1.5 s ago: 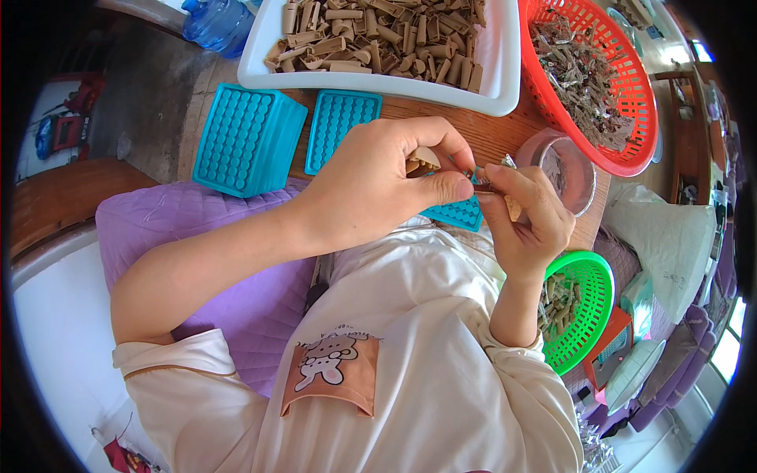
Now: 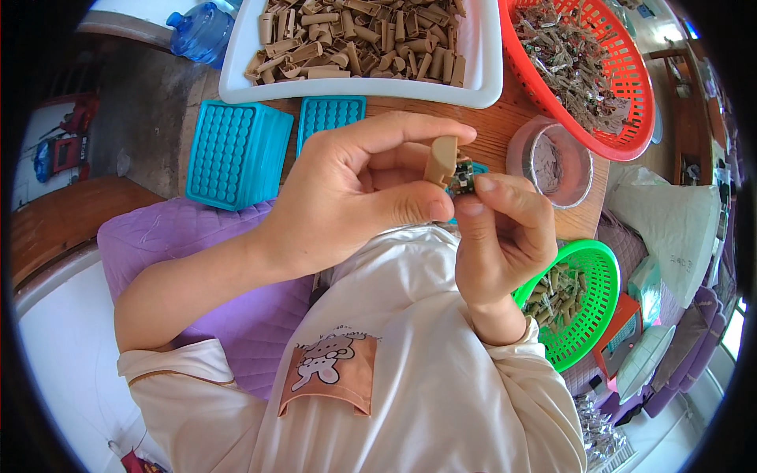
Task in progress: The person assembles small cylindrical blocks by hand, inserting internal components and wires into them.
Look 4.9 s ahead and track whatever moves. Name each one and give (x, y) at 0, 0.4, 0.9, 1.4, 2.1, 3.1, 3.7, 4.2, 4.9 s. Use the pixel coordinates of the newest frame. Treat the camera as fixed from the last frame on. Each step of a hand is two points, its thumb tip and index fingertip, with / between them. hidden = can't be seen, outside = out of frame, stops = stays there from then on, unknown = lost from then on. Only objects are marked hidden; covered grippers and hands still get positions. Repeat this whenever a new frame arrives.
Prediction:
tan half-cylinder shell: (441, 162) (412, 122) (396, 120) (412, 135) (395, 153) (407, 178) (402, 180) (399, 180) (402, 173)
small circuit board with wire bundle: (462, 177) (415, 129) (398, 115) (413, 132) (394, 135) (406, 174) (399, 177) (397, 178) (400, 173)
left hand: (453, 211)/(459, 126) (434, 150)/(438, 96) (381, 94)/(400, 67) (409, 123)/(426, 91) (398, 136)/(413, 119) (404, 193)/(421, 161) (391, 200)/(417, 171) (401, 198)/(415, 167) (400, 183)/(420, 169)
right hand: (447, 199)/(476, 191) (428, 179)/(439, 165) (413, 171)/(447, 144) (409, 178)/(430, 107) (430, 160)/(428, 141) (424, 184)/(437, 173) (422, 187)/(435, 181) (421, 191)/(421, 181) (428, 189)/(428, 176)

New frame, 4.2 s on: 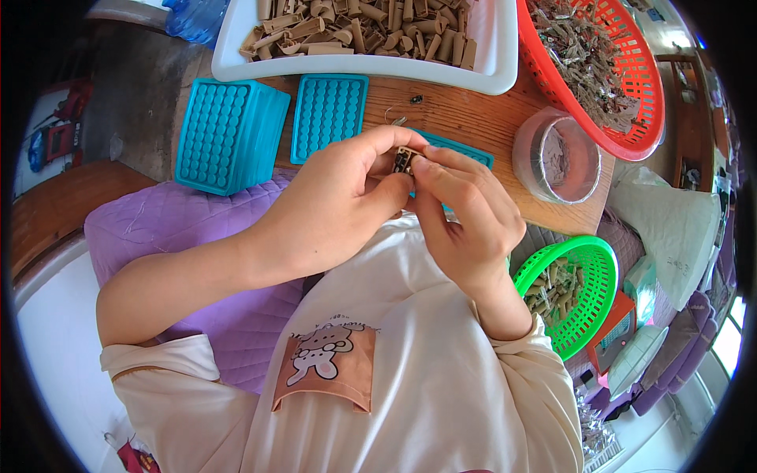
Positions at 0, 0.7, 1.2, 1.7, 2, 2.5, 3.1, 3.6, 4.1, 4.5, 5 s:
tan half-cylinder shell: (406, 166) (410, 159) (426, 177) (417, 175) (401, 130) (417, 155) (424, 172) (417, 177) (423, 224) (424, 218) (422, 161)
small circuit board with wire bundle: (403, 163) (408, 158) (425, 177) (418, 176) (402, 122) (416, 151) (425, 174) (420, 179) (428, 222) (427, 216) (425, 148)
silver button battery: hidden hidden (463, 188) (423, 180) hidden hidden hidden hidden hidden hidden hidden
left hand: (408, 185)/(424, 152) (407, 169)/(429, 154) (421, 199)/(437, 166) (416, 197)/(427, 176) (408, 130)/(426, 128) (416, 160)/(431, 153) (410, 196)/(429, 163) (412, 200)/(424, 171) (423, 243)/(437, 231) (420, 237)/(438, 221) (414, 148)/(440, 127)
right hand: (430, 178)/(431, 168) (431, 175)/(432, 162) (473, 192)/(502, 175) (437, 185)/(446, 181) (459, 167)/(468, 147) (426, 183)/(426, 172) (435, 196)/(460, 191) (435, 192)/(449, 176) (429, 98)/(392, 61) outside (517, 79)/(520, 63)

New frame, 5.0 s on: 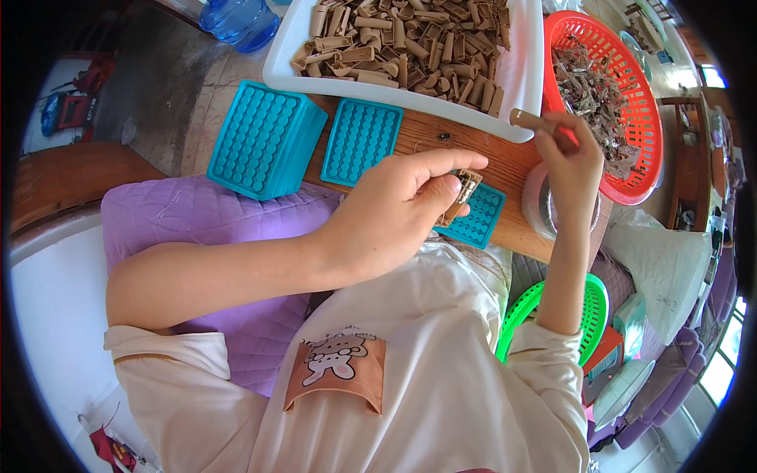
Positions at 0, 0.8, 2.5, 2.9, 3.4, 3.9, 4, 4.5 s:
tan half-cylinder shell: (459, 196) (477, 161) hidden (439, 213) (449, 210) (452, 209) (454, 209) (458, 216)
small circuit board with wire bundle: (462, 186) hidden hidden hidden hidden hidden hidden (423, 264)
tan half-cylinder cover: (538, 124) (494, 169) hidden (446, 212) (459, 205) (459, 206) (459, 210) (462, 217)
small clear plastic pull tab: hidden hidden hidden hidden (577, 195) (583, 198) (579, 197) (482, 206)
left hand: (456, 184)/(475, 169) (484, 189)/(487, 138) (471, 205)/(465, 220) (452, 183)/(464, 200) (457, 213)/(471, 201) (463, 205)/(474, 197) (464, 194)/(472, 191) (467, 186)/(477, 199)
right hand: (538, 132)/(542, 117) (464, 202)/(476, 173) (553, 193)/(553, 188) (552, 194)/(553, 186) (577, 206)/(577, 190) (584, 204)/(585, 194) (582, 201)/(583, 192) (494, 206)/(513, 187)

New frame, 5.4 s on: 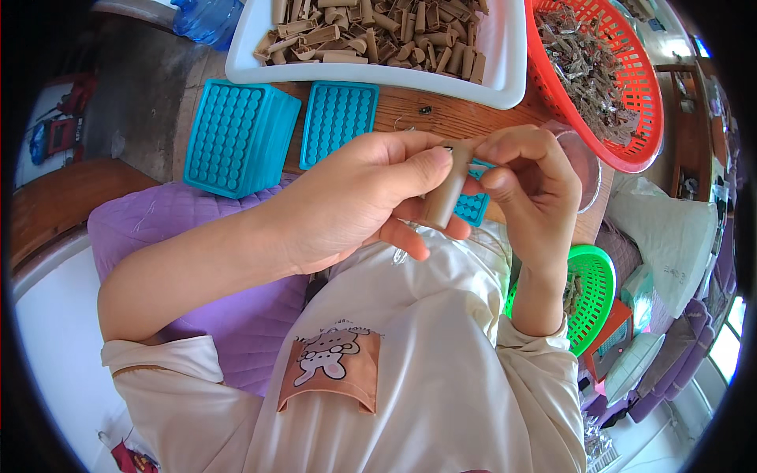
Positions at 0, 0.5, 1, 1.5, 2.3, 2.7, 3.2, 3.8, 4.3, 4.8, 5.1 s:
tan half-cylinder shell: (446, 184) (423, 169) (454, 166) (508, 227) (493, 221) (484, 172) hidden hidden hidden hidden hidden
small circuit board with wire bundle: (401, 250) (389, 239) (447, 198) (519, 147) (522, 125) (500, 109) hidden hidden hidden hidden hidden
tan half-cylinder cover: (451, 186) (427, 170) (470, 168) (508, 229) (496, 225) (485, 173) hidden hidden hidden hidden hidden
small clear plastic pull tab: (477, 174) (483, 168) (491, 161) (485, 256) (481, 207) (479, 191) hidden hidden hidden hidden hidden
small circuit board with wire bundle: (410, 121) (410, 121) (410, 121) (410, 121) (410, 121) (410, 121) (410, 121) (392, 140) (381, 151) (403, 145) (438, 135)
left hand: (450, 149)/(463, 161) (428, 135)/(446, 158) (455, 194)/(477, 143) (450, 283)/(447, 211) (471, 261)/(420, 215) (455, 205)/(411, 160) (388, 119)/(391, 93) (384, 168)/(378, 129) (314, 157)/(322, 139) (364, 159)/(357, 136) (433, 171)/(436, 127)
right hand: (475, 169)/(486, 160) (447, 150)/(454, 142) (529, 188)/(482, 177) (558, 261)/(501, 191) (550, 244)/(508, 196) (536, 190)/(505, 157) (566, 284)/(573, 271) (412, 119)/(413, 110) (392, 139)/(404, 128) (392, 150)/(392, 127) (464, 162)/(459, 113)

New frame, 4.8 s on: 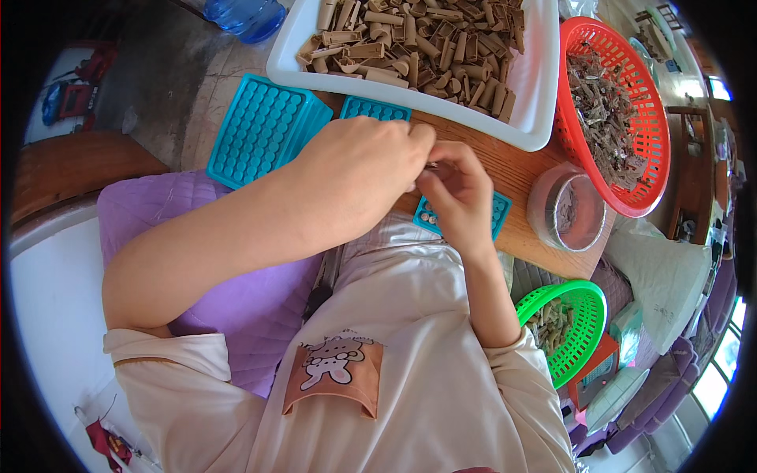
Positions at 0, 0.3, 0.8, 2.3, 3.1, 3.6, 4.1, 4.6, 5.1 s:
small circuit board with wire bundle: (449, 179) (491, 184) (474, 211) (500, 189) (437, 81) (438, 109) (438, 139) (490, 107) (493, 106)
tan half-cylinder shell: hidden hidden hidden hidden hidden hidden (511, 77) (484, 92) (496, 96)
left hand: (398, 182)/(394, 159) (468, 205)/(477, 166) (471, 196)/(493, 183) (484, 212)/(501, 162) (419, 41)/(432, 24) (435, 66)/(447, 54) (464, 88)/(476, 80) (470, 95)/(473, 63) (469, 89)/(466, 62)
right hand: (421, 175)/(425, 154) (494, 200)/(494, 153) (490, 202)/(478, 165) (495, 202)/(503, 174) (445, 20)/(433, 7) (450, 30)/(436, 15) (524, 72)/(501, 50) (486, 106)/(480, 74) (487, 113)/(498, 82)

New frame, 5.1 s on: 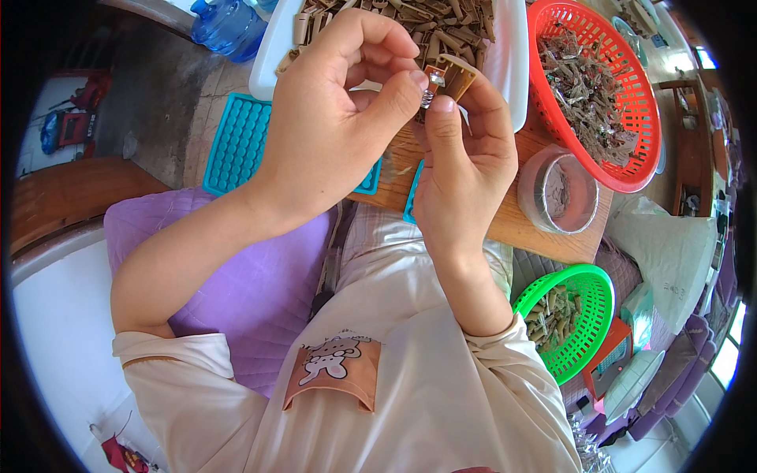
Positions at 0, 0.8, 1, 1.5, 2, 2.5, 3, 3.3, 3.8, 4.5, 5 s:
small circuit board with wire bundle: (432, 88) (448, 101) (450, 104) (428, 83) (411, 84) (444, 108) (454, 126) (434, 135) (433, 142) (440, 144) (454, 155)
tan half-cylinder shell: (451, 82) (450, 99) (450, 103) (427, 79) (411, 89) (443, 110) (459, 129) (433, 140) (431, 146) (438, 155) (454, 155)
left hand: (418, 79)/(412, 54) (447, 97)/(468, 78) (450, 102)/(467, 86) (433, 82)/(449, 56) (398, 56)/(427, 56) (441, 87)/(465, 82) (450, 143)/(466, 115) (436, 118)/(450, 106) (438, 122)/(450, 112) (449, 138)/(458, 131) (454, 174)/(465, 152)
right hand: (441, 99)/(452, 68) (436, 128)/(458, 84) (437, 127)/(458, 89) (425, 130)/(456, 98) (425, 130)/(440, 95) (439, 151)/(459, 96) (442, 152)/(446, 113) (470, 144)/(432, 131) (484, 140)/(427, 138) (439, 184)/(440, 175) (459, 174)/(490, 153)

